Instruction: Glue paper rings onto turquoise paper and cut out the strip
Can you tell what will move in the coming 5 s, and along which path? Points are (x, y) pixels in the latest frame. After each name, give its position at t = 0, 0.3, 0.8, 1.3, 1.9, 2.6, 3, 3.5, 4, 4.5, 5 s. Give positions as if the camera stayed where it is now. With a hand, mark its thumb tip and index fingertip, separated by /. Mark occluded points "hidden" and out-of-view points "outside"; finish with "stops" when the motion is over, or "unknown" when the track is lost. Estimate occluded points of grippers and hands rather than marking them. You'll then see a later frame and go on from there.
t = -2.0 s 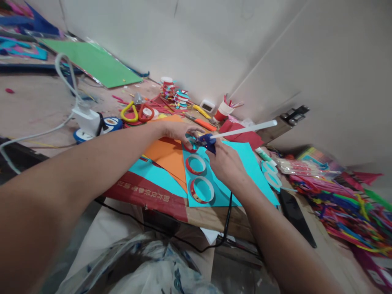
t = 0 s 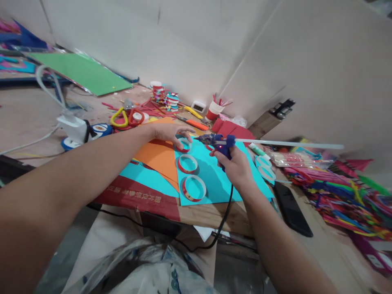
blue hot glue gun: (220, 145) (233, 148) (232, 153) (231, 152) (203, 146) (251, 143) (247, 146) (240, 147) (234, 148) (232, 149) (231, 149)
right hand: (213, 151)/(214, 151) (228, 153)/(223, 154) (229, 157)/(222, 156) (224, 156)/(219, 156) (199, 154)/(201, 151) (243, 144)/(239, 148) (240, 145)/(236, 149) (231, 148)/(227, 151) (228, 151)/(224, 152) (224, 152)/(220, 154) (222, 153)/(219, 153)

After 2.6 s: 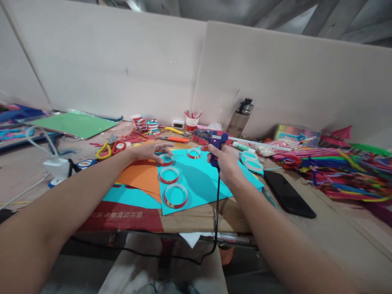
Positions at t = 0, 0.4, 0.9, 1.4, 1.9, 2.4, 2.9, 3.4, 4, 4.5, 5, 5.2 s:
blue hot glue gun: (214, 140) (212, 144) (208, 147) (203, 149) (202, 150) (201, 151) (200, 152) (194, 155) stops
right hand: (206, 143)/(207, 148) (204, 145)/(206, 149) (200, 149)/(200, 153) (198, 153)/(197, 155) (195, 155)/(195, 157) (194, 156)/(194, 157) (193, 156)/(193, 157) (189, 161)/(190, 160) stops

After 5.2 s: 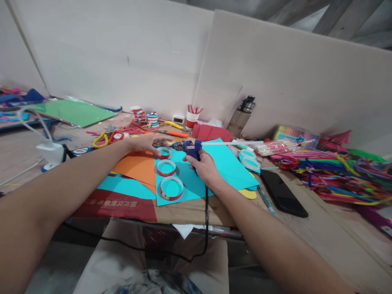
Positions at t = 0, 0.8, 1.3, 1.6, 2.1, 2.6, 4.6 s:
left hand: (162, 155)/(174, 140) (161, 155)/(174, 139) (161, 155)/(174, 139) (161, 155)/(174, 140) (161, 155)/(174, 140) (161, 155)/(173, 140) (166, 142)/(171, 142)

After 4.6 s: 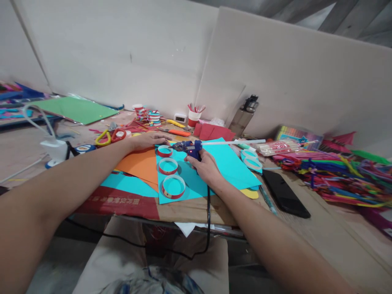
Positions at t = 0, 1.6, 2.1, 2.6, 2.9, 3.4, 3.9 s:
blue hot glue gun: (193, 149) (208, 146) (207, 146) (208, 146) (209, 146) (213, 139) (211, 140)
turquoise paper sheet: (200, 173) (200, 173) (205, 174) (207, 170) (207, 171) (204, 159) (201, 159)
large red paper ring: (173, 187) (173, 187) (180, 193) (182, 188) (183, 188) (178, 179) (176, 179)
medium red paper ring: (168, 167) (168, 167) (172, 171) (176, 165) (176, 165) (172, 156) (172, 155)
small red paper ring: (165, 151) (165, 151) (167, 153) (173, 147) (172, 148) (168, 136) (169, 134)
tiny red paper ring: hidden (195, 149) (196, 149) (200, 149) (200, 148) (200, 135) (199, 136)
left hand: (168, 141)/(173, 140) (162, 147)/(161, 143) (161, 143)/(161, 143) (170, 134)/(168, 133) (169, 138)/(172, 139) (164, 125)/(168, 125) (165, 123)/(173, 127)
right hand: (186, 156)/(187, 154) (200, 147)/(202, 151) (199, 147)/(203, 152) (201, 147)/(203, 150) (201, 146)/(204, 149) (206, 142)/(206, 143) (204, 143)/(204, 144)

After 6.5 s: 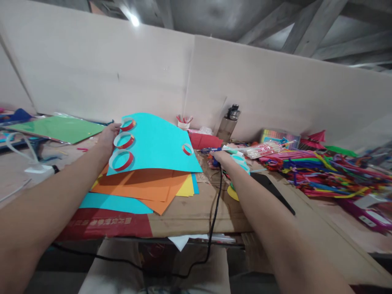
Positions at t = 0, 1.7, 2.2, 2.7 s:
right hand: (207, 147)/(208, 148) (217, 154)/(214, 153) (223, 159)/(222, 163) (206, 162)/(203, 164)

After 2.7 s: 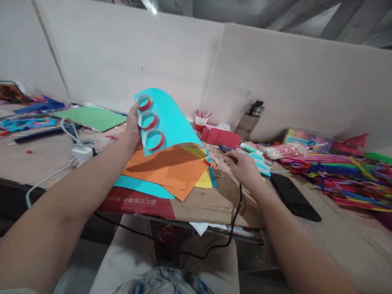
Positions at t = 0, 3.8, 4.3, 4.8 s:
right hand: (225, 158)/(222, 160) (185, 163)/(184, 156) (184, 156)/(189, 159) (186, 155)/(187, 157)

